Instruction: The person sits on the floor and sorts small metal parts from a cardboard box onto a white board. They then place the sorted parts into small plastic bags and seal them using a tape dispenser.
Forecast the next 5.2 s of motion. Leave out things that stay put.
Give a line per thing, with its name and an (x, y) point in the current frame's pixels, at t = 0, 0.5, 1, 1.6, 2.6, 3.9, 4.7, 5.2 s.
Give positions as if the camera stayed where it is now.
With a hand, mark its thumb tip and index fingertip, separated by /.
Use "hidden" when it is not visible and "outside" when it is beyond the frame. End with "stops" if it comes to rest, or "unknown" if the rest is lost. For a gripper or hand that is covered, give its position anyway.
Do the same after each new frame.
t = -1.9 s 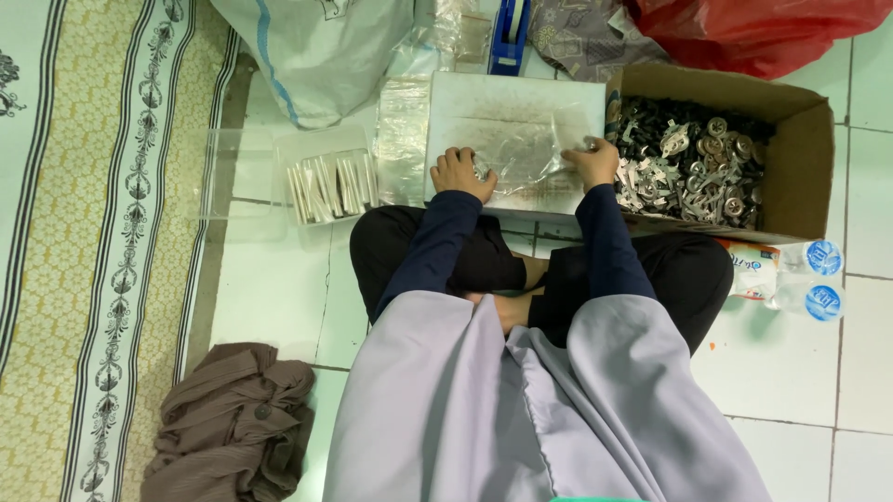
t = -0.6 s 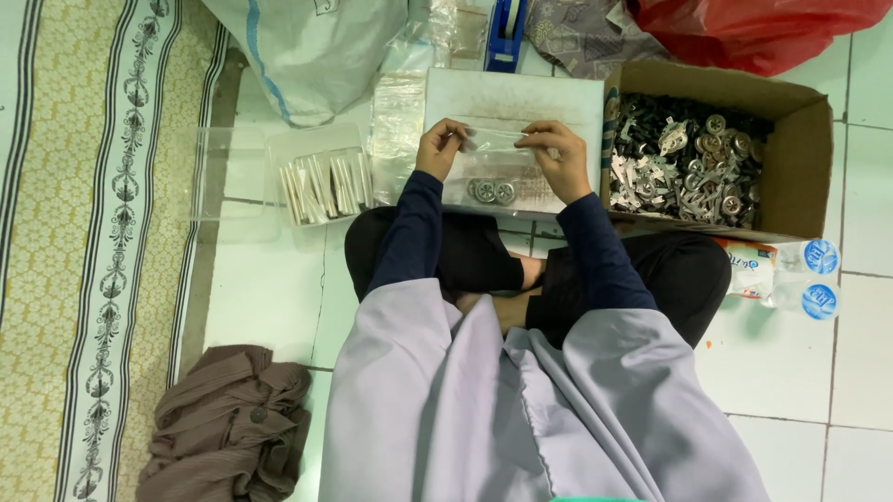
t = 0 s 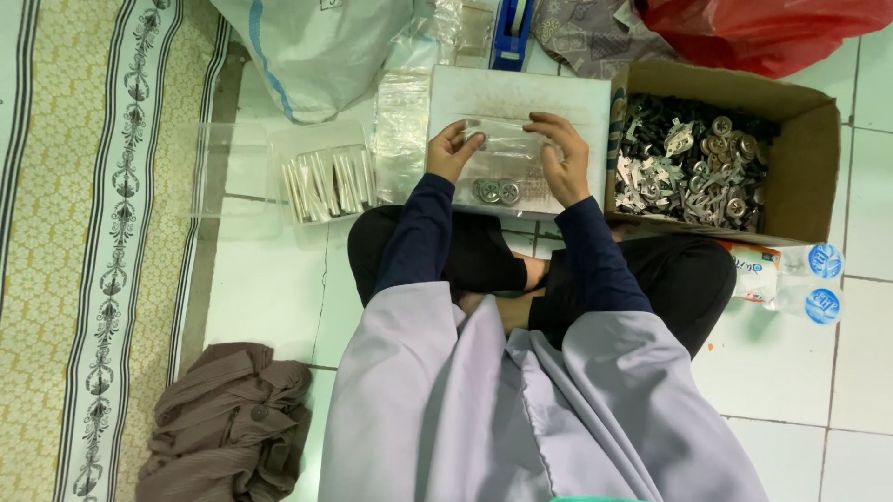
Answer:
left hand: (479, 139)/(471, 119) (484, 135)/(481, 125) (474, 136)/(479, 122) (482, 134)/(478, 122) (485, 140)/(480, 123) (489, 146)/(484, 131) (487, 151)/(492, 144) (483, 157)/(492, 150)
right hand: (551, 143)/(524, 126) (521, 135)/(521, 124) (531, 140)/(518, 135) (533, 145)/(520, 130) (527, 141)/(515, 139) (519, 144)/(518, 135) (523, 153)/(515, 150) (516, 160)/(513, 148)

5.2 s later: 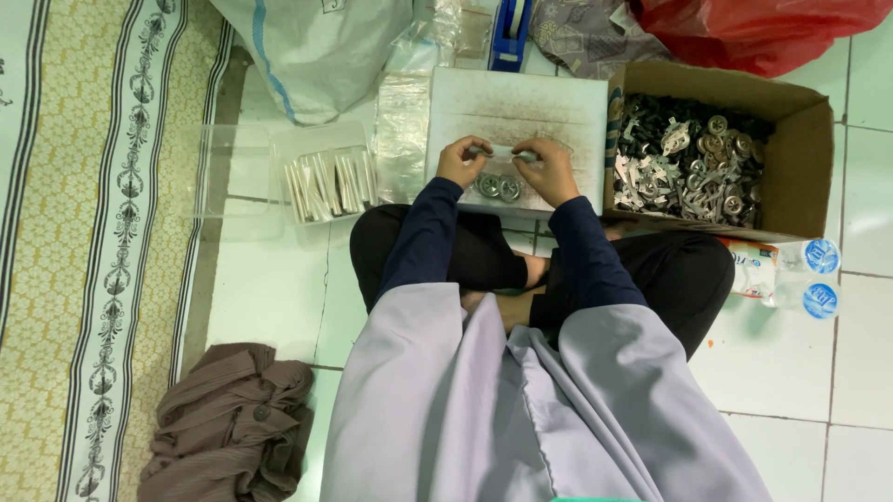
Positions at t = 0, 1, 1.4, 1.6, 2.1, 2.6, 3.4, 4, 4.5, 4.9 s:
left hand: (482, 157)/(491, 150) (484, 151)/(486, 134) (491, 153)/(495, 144) (497, 145)/(494, 141) (499, 150)/(497, 152) (461, 122)/(484, 132) (479, 131)/(487, 134) (483, 145)/(480, 140) (495, 148)/(492, 145) (485, 139)/(490, 141)
right hand: (515, 160)/(512, 148) (513, 159)/(510, 138) (515, 156)/(514, 149) (516, 155)/(516, 148) (516, 151)/(513, 145) (522, 142)/(517, 135) (513, 151)/(501, 146) (522, 152)/(514, 133) (510, 150)/(507, 140) (510, 148)/(509, 137)

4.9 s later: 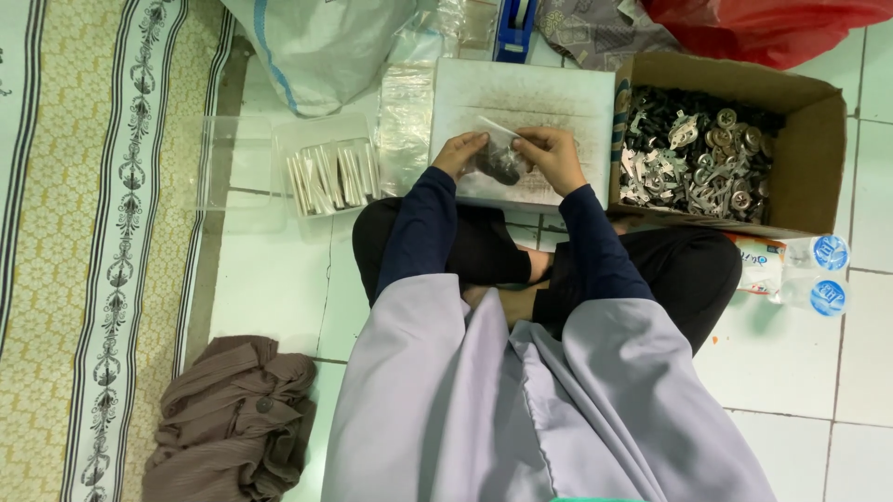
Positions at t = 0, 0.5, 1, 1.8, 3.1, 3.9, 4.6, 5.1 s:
left hand: (488, 133)/(494, 135) (487, 139)/(495, 141) (492, 138)/(494, 148) (487, 133)/(489, 131) (464, 126)/(464, 108) (468, 130)/(471, 124) (479, 132)/(481, 130) (479, 134)/(481, 131)
right hand: (514, 143)/(512, 132) (518, 140)/(517, 133) (515, 145)/(506, 146) (514, 131)/(517, 121) (513, 122)/(514, 114) (523, 82)/(522, 75) (527, 48)/(532, 56) (528, 49)/(535, 52)

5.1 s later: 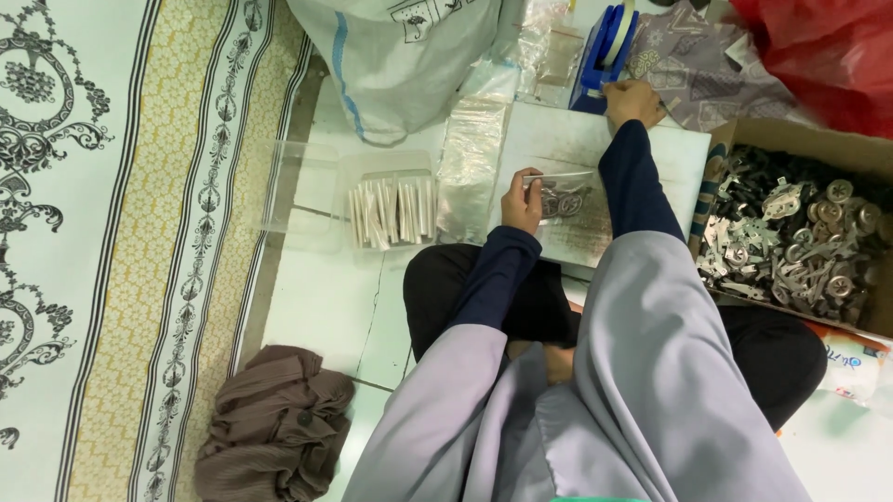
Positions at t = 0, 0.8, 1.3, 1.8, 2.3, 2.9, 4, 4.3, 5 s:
clear plastic bag with metal parts: (564, 197) (563, 195) (565, 195) (562, 198) (559, 233) (565, 278) (584, 288) stops
left hand: (538, 180)/(541, 175) (538, 178)/(540, 173) (538, 179)/(542, 174) (534, 180)/(539, 173) (538, 213)/(546, 202) (546, 264)/(563, 250) (561, 274)/(576, 252) (555, 280)/(573, 259) (585, 284)/(572, 249)
right hand: (605, 84)/(613, 86) (589, 104)/(619, 108) (610, 107)/(624, 109) (624, 142)/(622, 138) (588, 233)/(588, 224) (576, 269)/(573, 262) (600, 280)/(636, 259) (587, 289)/(647, 236) (616, 299)/(626, 279)

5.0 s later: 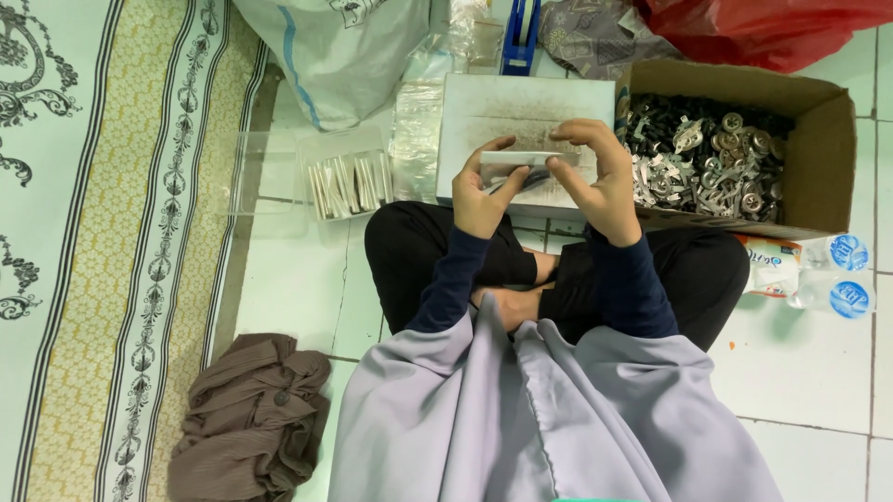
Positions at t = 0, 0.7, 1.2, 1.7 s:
clear plastic bag with metal parts: (522, 167) (507, 173) (476, 179) (372, 179)
left hand: (527, 167)/(511, 137) (536, 179)/(521, 149) (481, 184)/(471, 168) (360, 182)/(356, 179)
right hand: (548, 153)/(552, 132) (525, 164)/(521, 158) (482, 177)/(478, 146) (395, 168)/(388, 158)

